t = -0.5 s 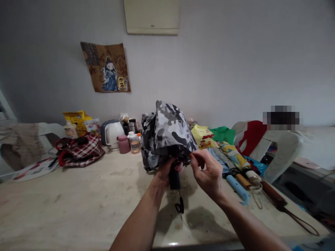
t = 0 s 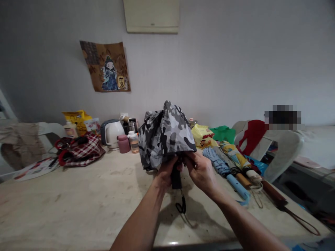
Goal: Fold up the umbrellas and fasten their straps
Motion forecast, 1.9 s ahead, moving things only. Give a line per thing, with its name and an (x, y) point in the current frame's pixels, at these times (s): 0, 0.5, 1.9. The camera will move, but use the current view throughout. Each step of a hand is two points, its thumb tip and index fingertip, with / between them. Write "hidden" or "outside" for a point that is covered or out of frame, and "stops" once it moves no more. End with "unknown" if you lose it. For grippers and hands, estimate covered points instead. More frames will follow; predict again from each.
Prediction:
left hand: (180, 155)/(177, 161) (177, 155)/(173, 157) (171, 156)/(166, 160)
right hand: (187, 157)/(180, 154) (189, 163)/(185, 160) (189, 156)/(185, 158)

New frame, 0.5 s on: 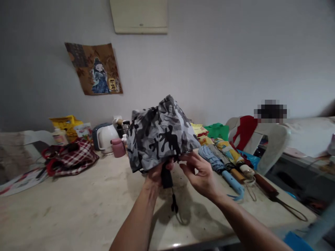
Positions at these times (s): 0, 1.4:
left hand: (171, 155)/(168, 158) (166, 158)/(161, 161)
right hand: (184, 163)/(179, 160) (183, 156)/(179, 158)

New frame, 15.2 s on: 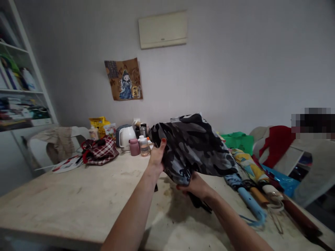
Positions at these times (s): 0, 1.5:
grey camouflage folding umbrella: (189, 150) (177, 166)
left hand: (166, 138)/(166, 138) (164, 159)/(169, 159)
right hand: (179, 188)/(184, 186) (180, 202)/(175, 206)

